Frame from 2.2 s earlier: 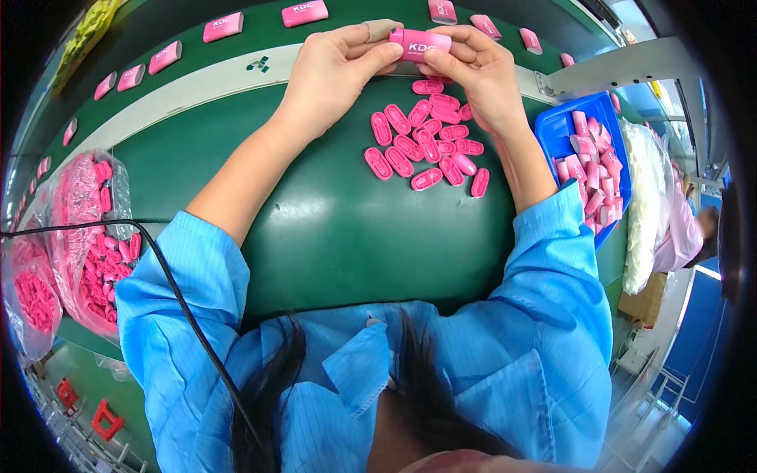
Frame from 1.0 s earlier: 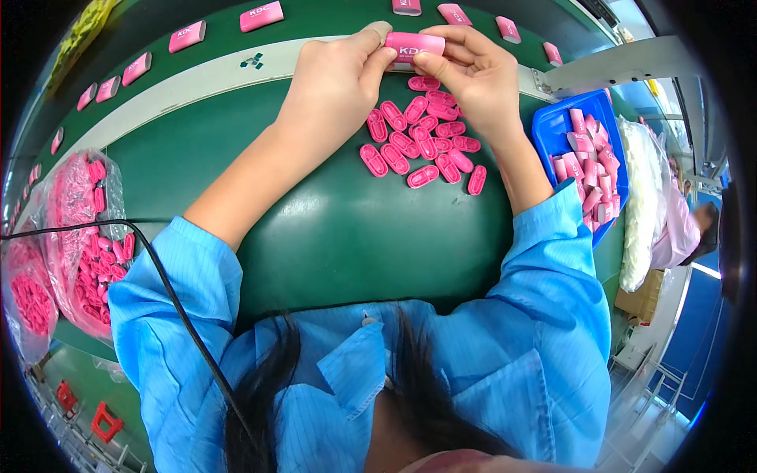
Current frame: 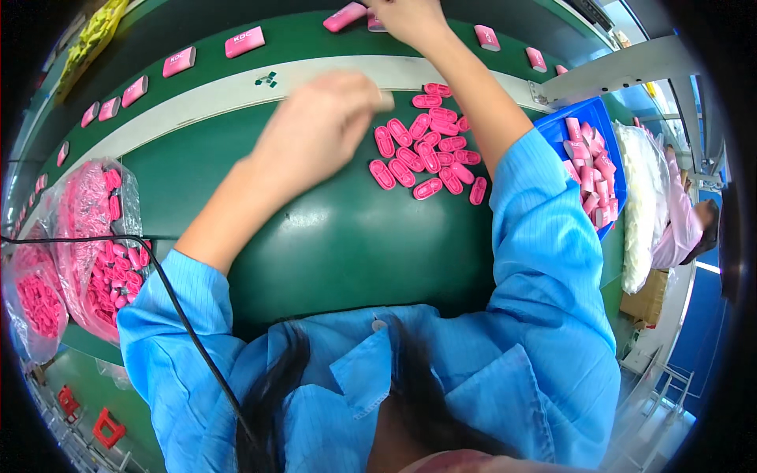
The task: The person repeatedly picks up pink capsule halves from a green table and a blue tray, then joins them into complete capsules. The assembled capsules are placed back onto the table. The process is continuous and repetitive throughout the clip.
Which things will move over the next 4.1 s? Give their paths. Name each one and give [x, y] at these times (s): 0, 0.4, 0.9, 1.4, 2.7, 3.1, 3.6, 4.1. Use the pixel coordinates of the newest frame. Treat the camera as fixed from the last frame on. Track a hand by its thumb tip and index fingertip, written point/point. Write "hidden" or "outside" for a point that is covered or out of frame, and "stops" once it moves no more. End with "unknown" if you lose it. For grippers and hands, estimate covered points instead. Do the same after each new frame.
pink KDC shell: [377, 21] [400, 33] [413, 62] [410, 61] [197, 61] stops
pink KDC shell: [474, 42] [474, 42] [474, 42] [474, 42] [389, 38] [406, 63] [400, 62] [365, 37]
pink oval cap: [384, 141] [397, 133] [373, 53] [380, 55] hidden hidden hidden hidden
pink oval cap: [382, 174] [382, 174] [382, 174] [382, 174] [388, 102] [368, 57] hidden hidden
left hand: [367, 108]/[378, 94] [399, 133]/[387, 123] [374, 60]/[372, 38] [383, 62]/[378, 40] [380, 114]/[379, 99] [371, 56]/[370, 47] [381, 66]/[371, 46] [367, 61]/[335, 13]
right hand: outside [402, 28]/[410, 24] [411, 64]/[407, 49] [413, 67]/[411, 47] [391, 35]/[392, 21] [405, 59]/[400, 44] [408, 63]/[406, 44] [368, 36]/[371, 29]

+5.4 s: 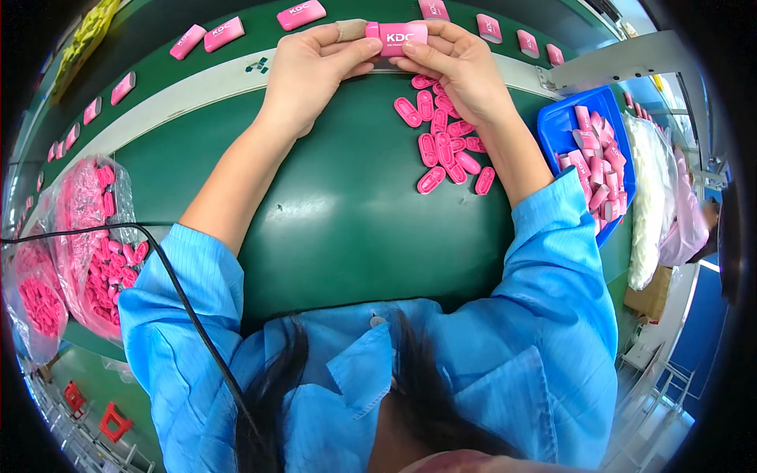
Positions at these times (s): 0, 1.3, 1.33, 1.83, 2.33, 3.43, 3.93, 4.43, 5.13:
pink KDC shell: [402, 39] [338, 13] stops
pink KDC shell: [434, 8] [396, 11] [397, 11] [398, 44] [403, 43] [347, 8] stops
pink KDC shell: [488, 28] [488, 28] [488, 28] [488, 28] [488, 28] [488, 28] [397, 26] [398, 35] [356, 8]
pink oval cap: [407, 112] [425, 106] [425, 107] [367, 32] [376, 37] hidden hidden hidden hidden
pink oval cap: hidden [424, 79] [424, 79] [424, 79] [424, 79] [424, 79] [375, 45] [371, 26] hidden
left hand: [376, 43]/[370, 30] [405, 120]/[414, 111] [402, 119]/[410, 109] [367, 38]/[364, 21] [376, 46]/[373, 28] [408, 91]/[405, 65] [377, 53]/[372, 40] [373, 40]/[367, 23] [365, 30]/outside
right hand: [414, 41]/[407, 26] outside [396, 2]/[403, 5] [403, 50]/[399, 34] [413, 50]/[411, 29] outside [404, 28]/[403, 14] [404, 41]/[395, 27] [362, 10]/[359, 6]

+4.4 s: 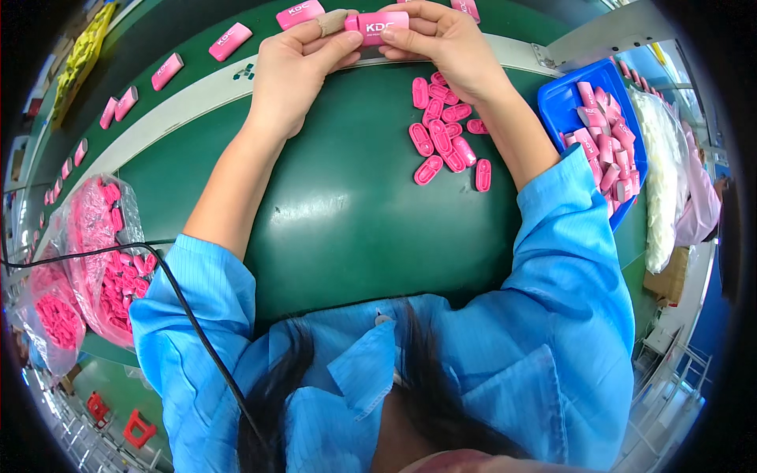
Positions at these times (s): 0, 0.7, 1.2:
pink KDC shell: [383, 27] [340, 5] [333, 4]
left hand: [357, 35]/[351, 19] [348, 26]/outside [428, 46]/[417, 27]
right hand: [389, 33]/[380, 20] [345, 6]/[342, 2] [379, 2]/outside

